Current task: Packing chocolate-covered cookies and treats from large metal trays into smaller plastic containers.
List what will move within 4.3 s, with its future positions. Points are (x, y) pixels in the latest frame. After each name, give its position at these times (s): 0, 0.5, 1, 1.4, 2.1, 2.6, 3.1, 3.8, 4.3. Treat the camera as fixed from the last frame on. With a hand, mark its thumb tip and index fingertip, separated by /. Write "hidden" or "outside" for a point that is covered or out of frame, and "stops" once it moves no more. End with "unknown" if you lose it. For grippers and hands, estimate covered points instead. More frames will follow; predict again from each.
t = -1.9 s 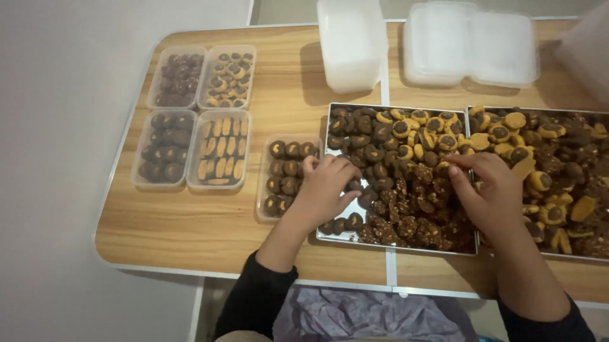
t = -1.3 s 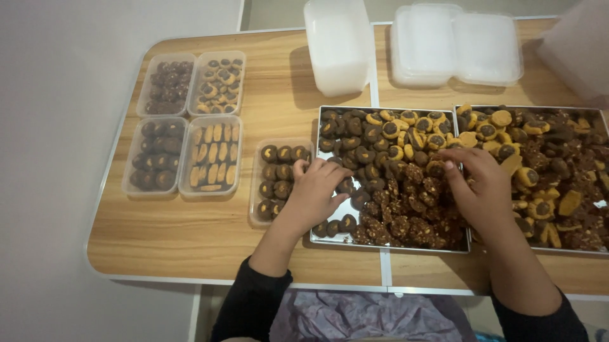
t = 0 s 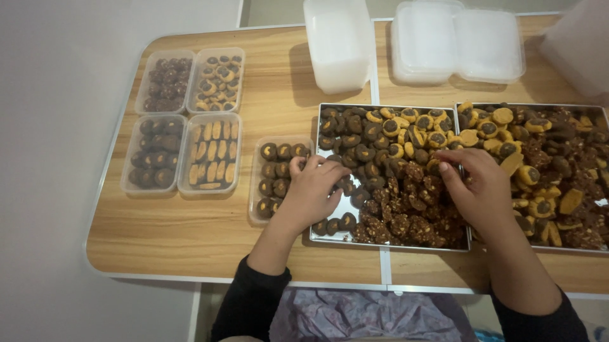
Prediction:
round chocolate cookie with nut: (348, 188) (348, 188) (348, 188) (348, 188) (348, 188) (348, 188) (351, 189) (337, 188) (301, 171)
left hand: (337, 190)/(347, 174) (335, 182)/(344, 161) (330, 184)/(340, 160) (339, 177)/(335, 152) (336, 187)/(343, 164) (328, 169)/(336, 145) (346, 196)/(356, 181) (343, 195)/(346, 190) (323, 169)/(319, 159)

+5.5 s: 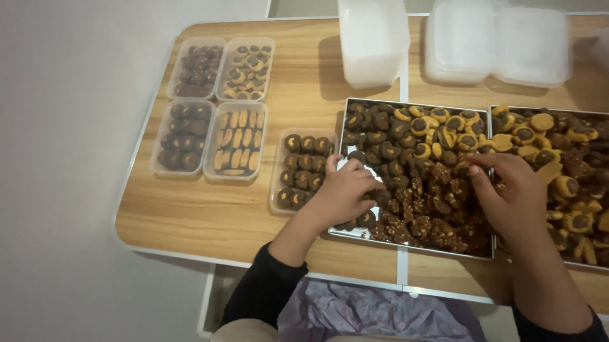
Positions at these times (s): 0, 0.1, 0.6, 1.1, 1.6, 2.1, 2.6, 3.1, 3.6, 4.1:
left hand: (372, 204)/(381, 190) (371, 204)/(379, 196) (367, 188)/(375, 171) (299, 140)/(299, 140) (303, 143)/(300, 143) (298, 134)/(297, 133) (298, 131)/(295, 125) (305, 136)/(301, 128) (308, 135)/(303, 127) (346, 157)/(349, 141)

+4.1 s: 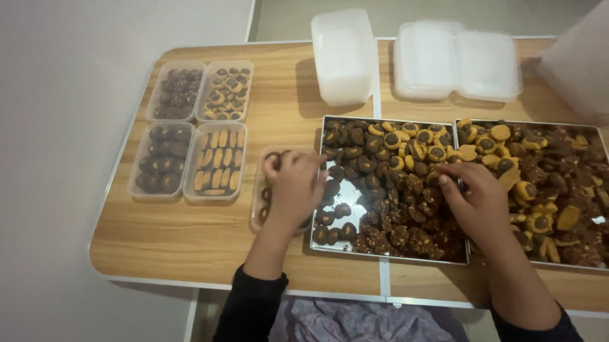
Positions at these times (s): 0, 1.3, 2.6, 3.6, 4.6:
left hand: (326, 172)/(327, 156) (281, 193)/(292, 177) (289, 178)/(288, 171) (267, 174)/(266, 169) (274, 185)/(271, 168)

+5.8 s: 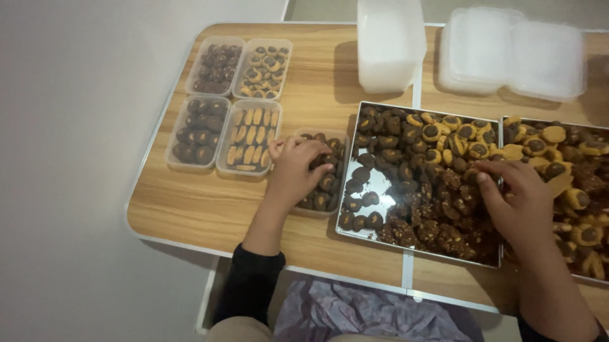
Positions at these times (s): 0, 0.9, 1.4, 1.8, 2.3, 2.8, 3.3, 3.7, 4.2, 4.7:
left hand: (331, 168)/(330, 154) (322, 154)/(329, 142) (326, 156)/(334, 148) (313, 147)/(316, 130) (326, 154)/(327, 148) (330, 156)/(333, 148) (326, 149)/(329, 136) (333, 150)/(329, 136) (321, 148)/(315, 135) (321, 150)/(319, 136)

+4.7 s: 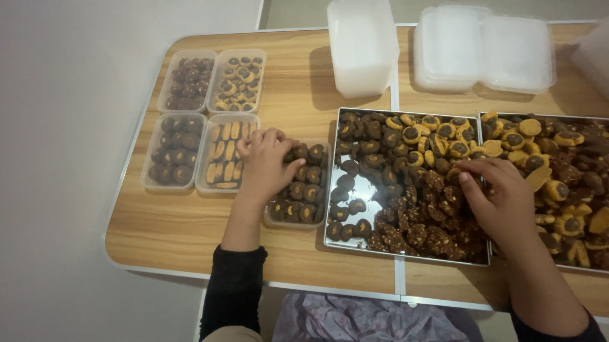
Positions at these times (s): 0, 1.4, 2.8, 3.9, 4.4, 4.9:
left hand: (301, 158)/(298, 145) (369, 169)/(375, 159) (284, 183)/(287, 160) (281, 183)/(287, 160) (285, 187)/(289, 159) (286, 186)/(291, 158)

